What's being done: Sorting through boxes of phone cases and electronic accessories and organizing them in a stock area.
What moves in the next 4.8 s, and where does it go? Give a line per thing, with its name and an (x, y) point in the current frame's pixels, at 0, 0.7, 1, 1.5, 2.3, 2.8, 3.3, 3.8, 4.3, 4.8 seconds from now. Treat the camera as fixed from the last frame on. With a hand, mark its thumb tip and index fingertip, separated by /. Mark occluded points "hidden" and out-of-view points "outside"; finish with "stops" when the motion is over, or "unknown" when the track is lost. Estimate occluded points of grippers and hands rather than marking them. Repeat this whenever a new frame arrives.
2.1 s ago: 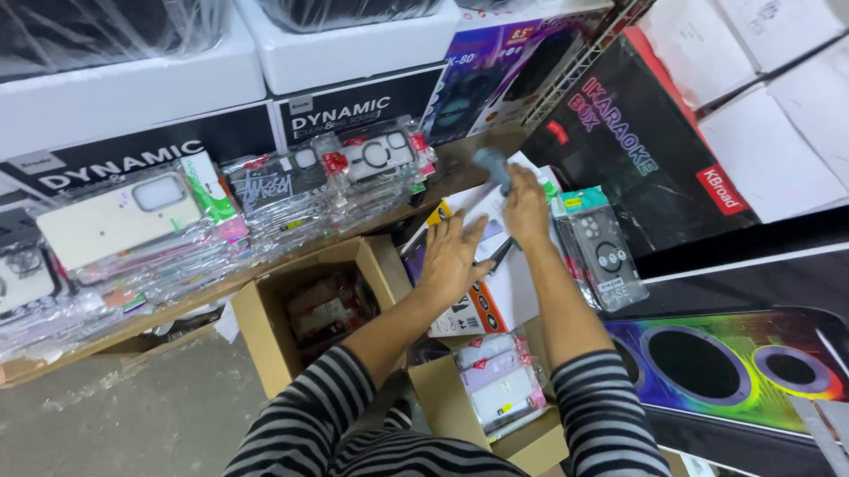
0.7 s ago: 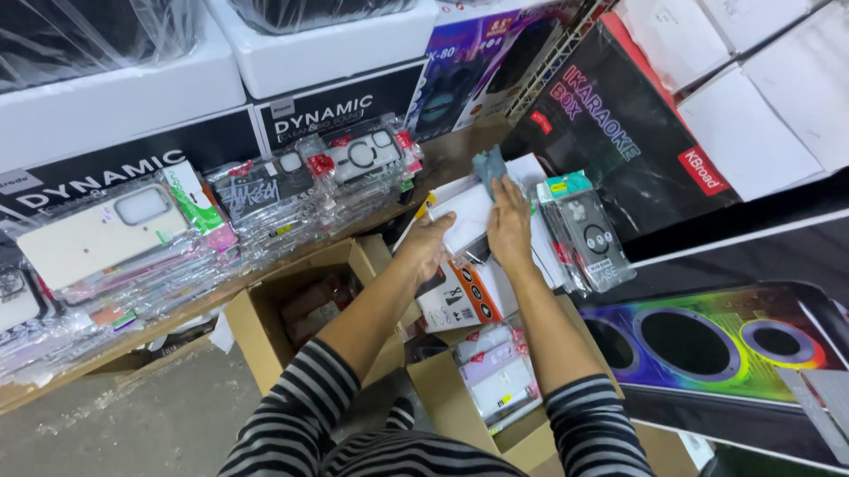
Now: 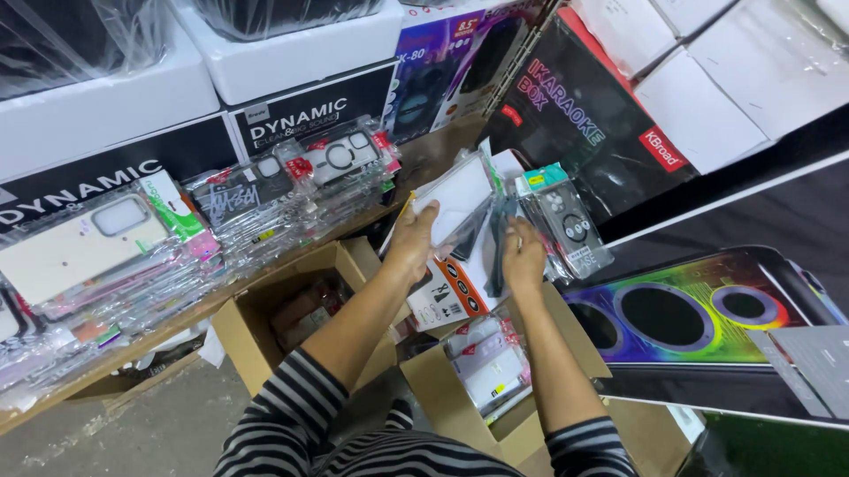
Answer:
grey-blue cleaning cloth: (499, 238) (501, 238) (501, 238) (506, 234) (440, 181) (496, 187) (513, 181) (454, 170) (489, 221) (510, 222)
white phone case in green-topped packet: (455, 196) (578, 215) (551, 217) (570, 222) stops
plain black phone case in packet: (468, 236) (468, 236) (468, 236) (481, 203) (450, 219) (460, 211) (461, 207) (443, 207) (443, 198) (533, 214)
left hand: (435, 204)/(432, 207) (564, 278)/(563, 241) (564, 283)/(558, 246) (477, 253)/(461, 194) (459, 260)/(432, 194) (458, 256)/(438, 210) (436, 194)/(439, 215) (434, 233)/(425, 229) (429, 224)/(425, 225) (516, 265)/(530, 225)
right hand: (511, 232)/(508, 222) (609, 224)/(603, 200) (578, 226)/(569, 207) (503, 244)/(503, 225) (458, 217)/(446, 186) (497, 225)/(496, 201) (526, 220)/(519, 197) (463, 213)/(460, 184) (495, 247)/(492, 234) (547, 228)/(553, 212)

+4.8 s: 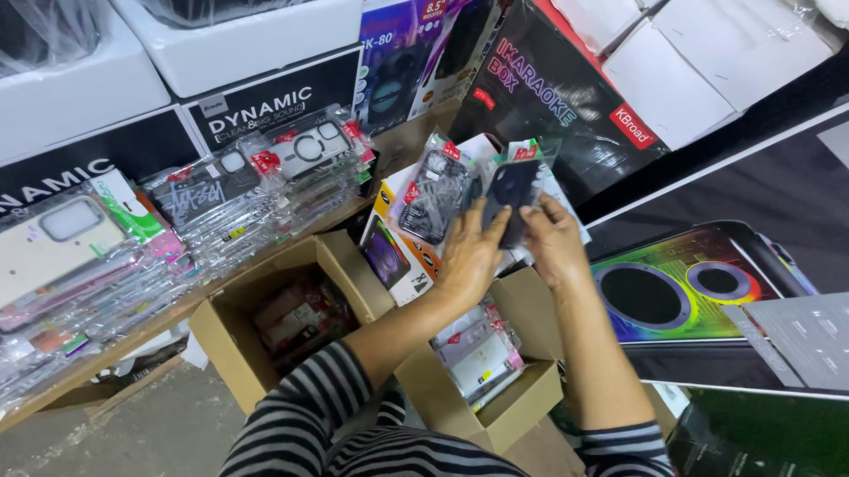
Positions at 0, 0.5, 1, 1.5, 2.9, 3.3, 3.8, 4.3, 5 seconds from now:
grey-blue cleaning cloth: (471, 196) (471, 196) (471, 196) (492, 194) (470, 217) (474, 181) (426, 149) (461, 191) (460, 211)
plain black phone case in packet: (511, 196) (542, 202) (552, 201) (552, 201) (552, 201) (552, 201) (552, 201) (552, 201) hidden
dark patterned phone case in packet: (434, 195) (434, 195) (434, 195) (442, 189) (447, 175) (424, 197) (407, 196) (413, 191) (541, 180)
left hand: (497, 248)/(508, 207) (542, 267)/(544, 223) (488, 239)/(489, 202) (429, 246)/(412, 180) (442, 216)/(429, 190) (353, 169)/(382, 197) (391, 205)/(383, 209) (390, 200)/(377, 202) (542, 270)/(550, 232)
right hand: (526, 210)/(532, 194) (570, 208)/(569, 180) (558, 207)/(547, 181) (498, 222)/(497, 199) (479, 244)/(470, 223) (475, 215)/(473, 189) (441, 179)/(434, 152) (461, 227)/(461, 206) (564, 205)/(571, 168)

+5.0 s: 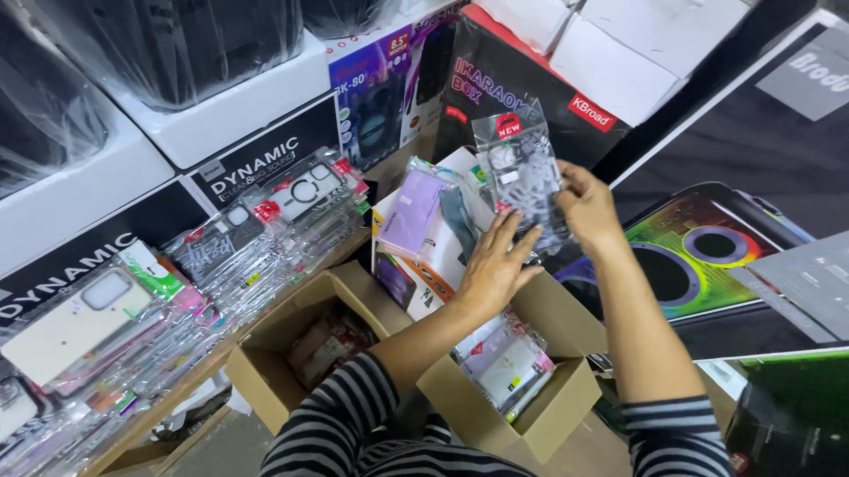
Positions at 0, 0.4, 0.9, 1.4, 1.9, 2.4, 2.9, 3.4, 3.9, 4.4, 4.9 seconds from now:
grey-blue cleaning cloth: (458, 219) (458, 219) (458, 219) (460, 229) (410, 224) (410, 168) (455, 207) (374, 213) (431, 179) (455, 232) (455, 232)
purple phone case in packet: (413, 212) (413, 212) (413, 212) (426, 199) (422, 200) (394, 215) (406, 206) (408, 213) (409, 223) (405, 184) (543, 165)
left hand: (541, 266)/(541, 227) (516, 219)/(487, 218) (521, 206)/(497, 201) (454, 221)/(438, 187) (427, 252)/(395, 206) (428, 253)/(400, 211) (428, 248)/(406, 219) (371, 210)/(390, 236) (393, 231)/(392, 233) (405, 220)/(399, 199) (532, 244)/(523, 204)
right hand: (553, 199)/(552, 163) (568, 200)/(555, 178) (567, 200)/(553, 179) (485, 228)/(472, 216) (426, 236)/(407, 223) (420, 182)/(409, 170) (463, 236)/(454, 216) (397, 248)/(378, 227) (452, 204)/(440, 184) (473, 208)/(465, 201) (574, 183)/(571, 152)

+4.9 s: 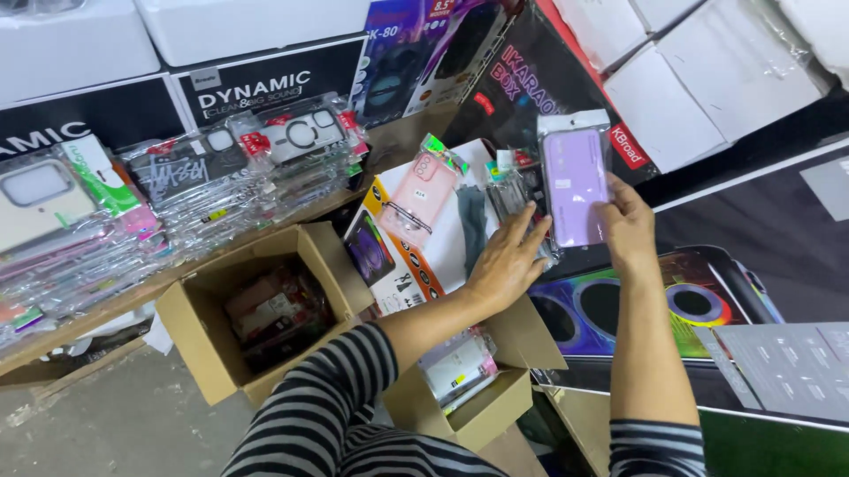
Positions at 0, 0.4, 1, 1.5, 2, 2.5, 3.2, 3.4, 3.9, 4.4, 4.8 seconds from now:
grey-blue cleaning cloth: (472, 225) (472, 225) (473, 212) (426, 161) (477, 195) (443, 195) (463, 168) (479, 192) (470, 248) stops
purple phone case in packet: (576, 183) (550, 195) (561, 208) (561, 208) (561, 208) (561, 208) (561, 208) (561, 208) (561, 208) hidden hidden
pink phone case in packet: (421, 196) (421, 196) (429, 196) (419, 203) (431, 200) (414, 210) (423, 203) (424, 202) (491, 192) (560, 210) (555, 200)
left hand: (544, 258)/(549, 217) (547, 271)/(552, 230) (422, 246)/(409, 182) (430, 250)/(420, 198) (430, 248)/(420, 214) (376, 179)/(415, 219) (401, 217)/(403, 226) (402, 217)/(406, 226) (476, 247)/(480, 208) (551, 281)/(552, 235) (550, 279)/(558, 232)
right hand: (598, 209)/(603, 178) (582, 214)/(575, 186) (483, 229)/(477, 204) (444, 192)/(434, 166) (481, 232)/(478, 209) (459, 222)/(446, 205) (469, 199)/(465, 177) (479, 231)/(479, 207) (522, 209)/(520, 192) (590, 234)/(594, 206) (580, 232)/(573, 210)

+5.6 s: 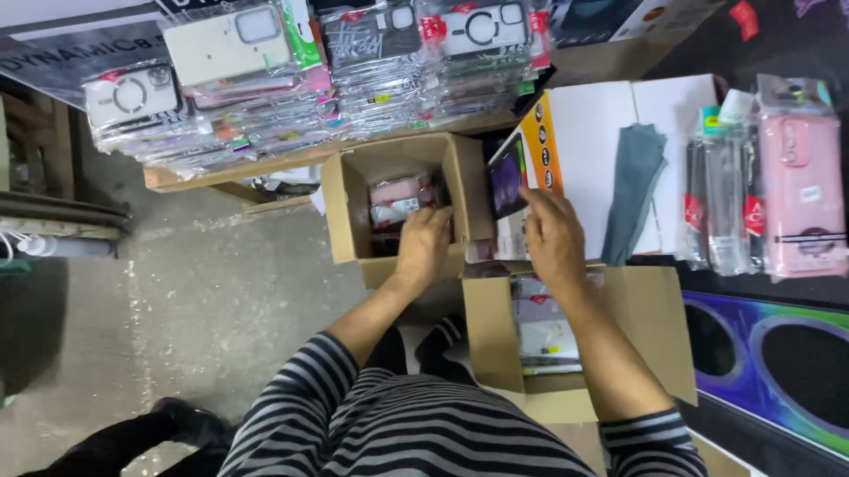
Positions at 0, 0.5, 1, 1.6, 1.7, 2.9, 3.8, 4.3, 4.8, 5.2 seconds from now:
bundle of phone cases with teal-topped packet: hidden hidden hidden hidden hidden (380, 246) (357, 226) (392, 188) (531, 126) (492, 184)
left hand: (446, 224)/(454, 211) (356, 220)/(364, 211) (350, 225)/(363, 218) (378, 247)/(387, 236) (380, 246)/(391, 233) (377, 260)/(384, 255) (359, 225)/(374, 193) (380, 199)/(387, 179) (497, 146)/(509, 124) (454, 153)/(465, 148)
right hand: (533, 212)/(520, 188) (422, 230)/(418, 220) (388, 265)/(389, 253) (384, 253)/(386, 241) (385, 249)/(390, 237) (387, 242)/(389, 234) (355, 226)/(368, 229) (373, 199)/(411, 214) (531, 157)/(563, 157) (480, 189)/(496, 184)

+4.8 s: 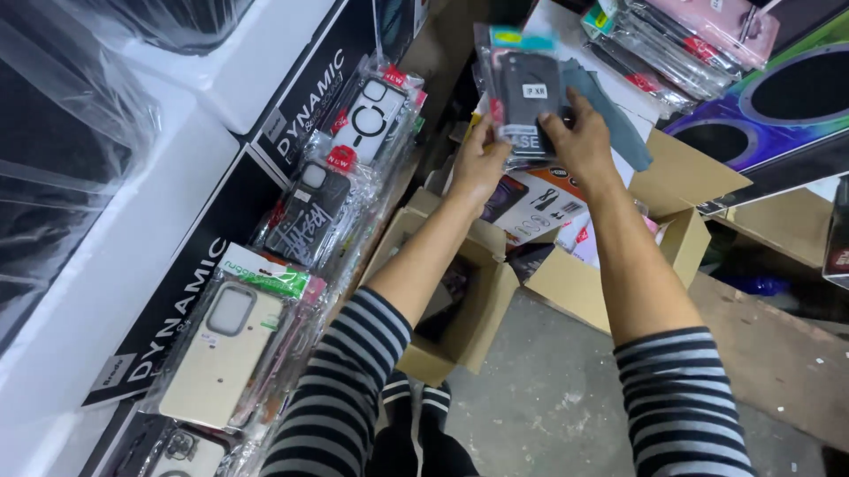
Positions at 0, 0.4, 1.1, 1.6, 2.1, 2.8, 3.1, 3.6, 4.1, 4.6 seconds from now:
bundle of phone cases with teal-topped packet: (525, 95) (562, 176) (562, 176) (562, 176) (562, 176) (562, 176) hidden hidden hidden hidden
bunch of pink and white packaged phone cases: (413, 283) (413, 283) (408, 290) (413, 289) (409, 298) (424, 255) (424, 248) stops
left hand: (519, 141)/(498, 113) (475, 185)/(470, 170) (424, 301)/(417, 286) (422, 297)/(417, 280) (434, 309)/(418, 291) (419, 275)/(412, 263) (421, 271)/(415, 261) stops
right hand: (545, 119)/(567, 91) (582, 192)/(587, 172) (448, 315)/(448, 304) (452, 310)/(455, 295) (460, 308)/(463, 297) (440, 277)/(443, 273) (433, 278)/(442, 265) (436, 282)/(435, 283) (422, 287)/(426, 276) (420, 283)/(427, 275)

